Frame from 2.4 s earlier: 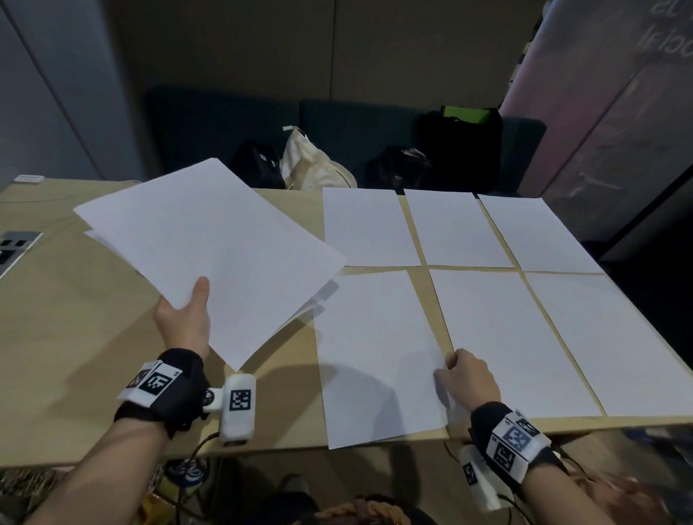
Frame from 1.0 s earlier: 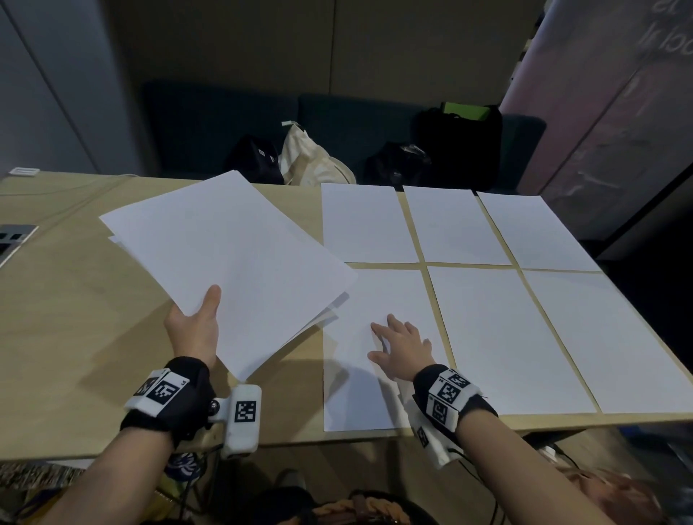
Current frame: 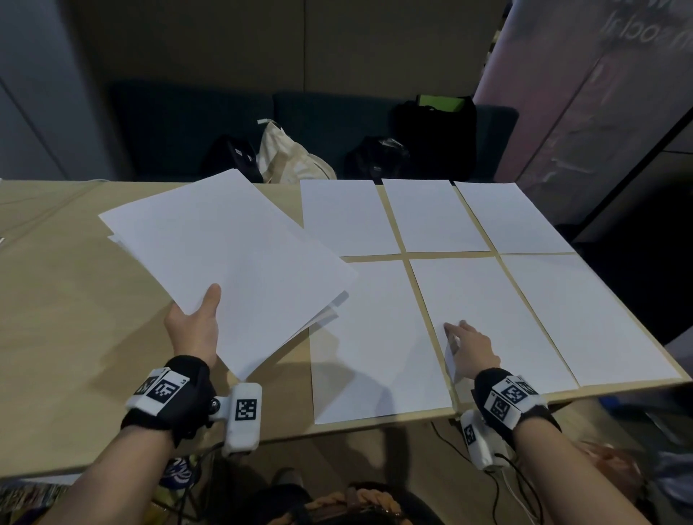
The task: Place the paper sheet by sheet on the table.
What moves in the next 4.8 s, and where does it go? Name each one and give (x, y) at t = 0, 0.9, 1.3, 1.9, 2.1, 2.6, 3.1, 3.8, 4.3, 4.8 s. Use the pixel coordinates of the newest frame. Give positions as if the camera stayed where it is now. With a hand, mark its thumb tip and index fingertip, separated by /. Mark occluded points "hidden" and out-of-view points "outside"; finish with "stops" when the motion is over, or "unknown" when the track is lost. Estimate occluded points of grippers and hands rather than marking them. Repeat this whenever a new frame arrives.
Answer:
white paper stack, dwindling to one sheet: (232, 267) (224, 266) (225, 266) (237, 260) (257, 256) (266, 248) (199, 230) (166, 225) (160, 233) (93, 228)
white paper sheet: hidden hidden hidden hidden hidden hidden hidden hidden (128, 197) (163, 178)
left hand: (217, 284)/(206, 279) (207, 283)/(197, 278) (208, 283)/(198, 278) (216, 278)/(208, 271) (229, 274)/(222, 266) (233, 263)/(227, 255) (178, 248)/(171, 240) (144, 244)/(140, 235) (127, 242)/(129, 240) (91, 236)/(97, 236)
right hand: (463, 351)/(443, 331) (375, 356)/(374, 325) (377, 360)/(375, 328) (373, 261)/(360, 276) (341, 268)/(346, 258) (350, 243)/(352, 241) (298, 232)/(301, 221) (261, 227)/(268, 212) (258, 215)/(260, 220) (274, 191)/(272, 195)

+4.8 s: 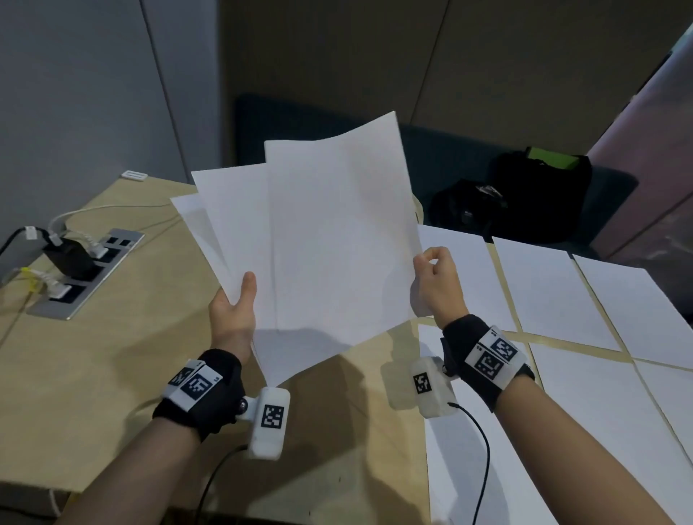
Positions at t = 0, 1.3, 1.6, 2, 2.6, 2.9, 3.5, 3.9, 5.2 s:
white paper stack, dwindling to one sheet: (247, 260) (223, 238) (236, 240) (239, 241) (242, 249) (246, 251) (286, 273) (234, 287) (229, 293)
white paper sheet: (341, 236) (350, 256) (356, 252) (362, 251) (362, 250) (364, 252) (374, 293) stops
white paper sheet: hidden hidden hidden hidden hidden hidden hidden (314, 272) (336, 423)
left hand: (247, 270)/(246, 266) (183, 257)/(183, 256) (196, 255)/(196, 256) (198, 255)/(198, 258) (198, 263)/(198, 262) (201, 262)/(200, 267) (234, 279)/(233, 274) (233, 297)/(234, 289) (182, 320)/(181, 310)
right hand: (424, 255)/(422, 259) (390, 280)/(407, 269) (361, 317)/(343, 297) (357, 305)/(348, 294) (355, 301)/(350, 293) (357, 300)/(354, 293) (353, 275)/(361, 264) (384, 282)/(386, 288) (412, 430)/(424, 411)

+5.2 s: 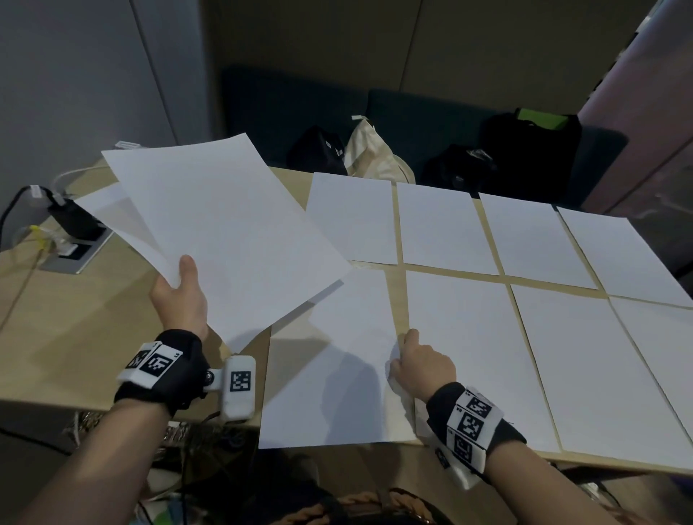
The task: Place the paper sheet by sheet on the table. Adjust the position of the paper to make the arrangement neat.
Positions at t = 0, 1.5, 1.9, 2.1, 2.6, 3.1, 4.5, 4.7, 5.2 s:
white paper stack, dwindling to one sheet: (225, 236) (214, 233) (217, 233) (223, 232) (262, 231) (210, 250) (205, 326) stops
white paper sheet: (330, 355) (337, 346) (338, 346) (338, 346) (344, 351) stops
white paper sheet: hidden hidden hidden hidden (270, 229) (295, 165) (264, 196) (263, 197) (257, 193)
left hand: (183, 257)/(182, 252) (172, 256)/(172, 252) (175, 256)/(175, 250) (180, 254)/(180, 248) (207, 239)/(206, 238) (197, 256)/(201, 246) (208, 321)/(188, 276) stops
right hand: (399, 355)/(410, 341) (351, 370)/(354, 328) (351, 370)/(353, 328) (350, 365)/(354, 325) (345, 264)/(353, 254) (360, 195)/(364, 196) (297, 227)/(301, 218) (293, 236)/(294, 226) (277, 244)/(275, 248)

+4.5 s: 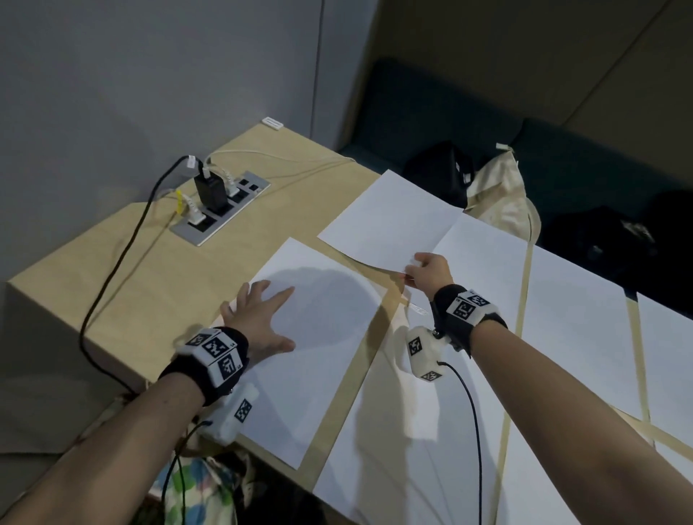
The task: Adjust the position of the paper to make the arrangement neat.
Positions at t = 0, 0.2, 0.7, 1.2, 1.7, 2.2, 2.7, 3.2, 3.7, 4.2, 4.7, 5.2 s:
white paper sheet: (390, 224) (388, 225) (385, 221) (376, 220) stops
left hand: (295, 342)/(289, 284) (292, 346)/(287, 287) (294, 348)/(289, 288) (297, 345)/(291, 287) (295, 347)/(290, 289) (297, 350)/(292, 291) (298, 349)/(291, 291) (301, 347)/(295, 291) (306, 344)/(298, 293) (323, 336)/(313, 287) (333, 339)/(323, 293) (380, 345)/(385, 323)
right hand: (412, 270)/(418, 258) (404, 278)/(406, 263) (384, 280)/(379, 280) (387, 280)/(380, 279) (385, 276)/(378, 281) (384, 278)/(376, 282) (382, 275)/(374, 270) (415, 280)/(408, 289) (430, 309)/(427, 328) (430, 308)/(426, 322) (431, 307)/(427, 323) (504, 334)/(505, 320)

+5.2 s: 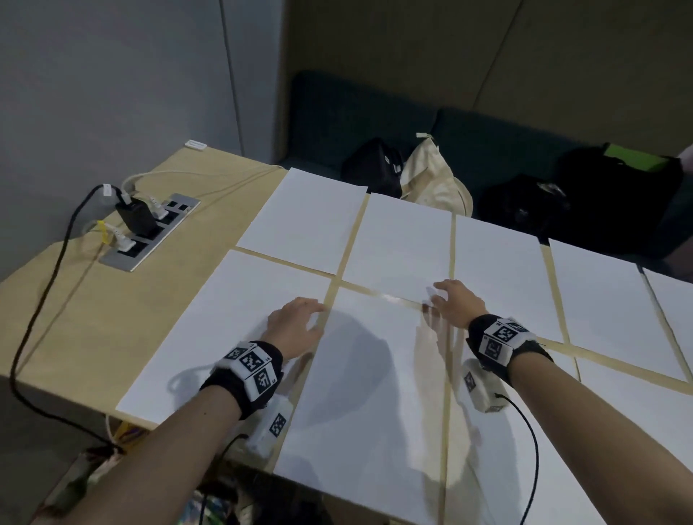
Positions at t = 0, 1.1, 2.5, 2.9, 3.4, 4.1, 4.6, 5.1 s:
white paper sheet: (504, 276) (504, 273) (516, 279) stops
white paper sheet: (610, 306) (610, 306) (607, 309) (614, 310) (622, 311) (639, 319) stops
left hand: (322, 326)/(326, 306) (483, 335)/(472, 318) (486, 338)/(476, 324) (487, 337)/(476, 321) (482, 336)/(475, 317) (472, 380)/(467, 343) (474, 380)/(465, 343) (477, 384)/(466, 345)
right hand: (434, 294)/(435, 282) (548, 351)/(538, 346) (590, 360)/(584, 364) (588, 357)/(582, 363) (590, 355)/(581, 360) (565, 391)/(574, 368) (566, 392)/(570, 378) (568, 390)/(568, 378)

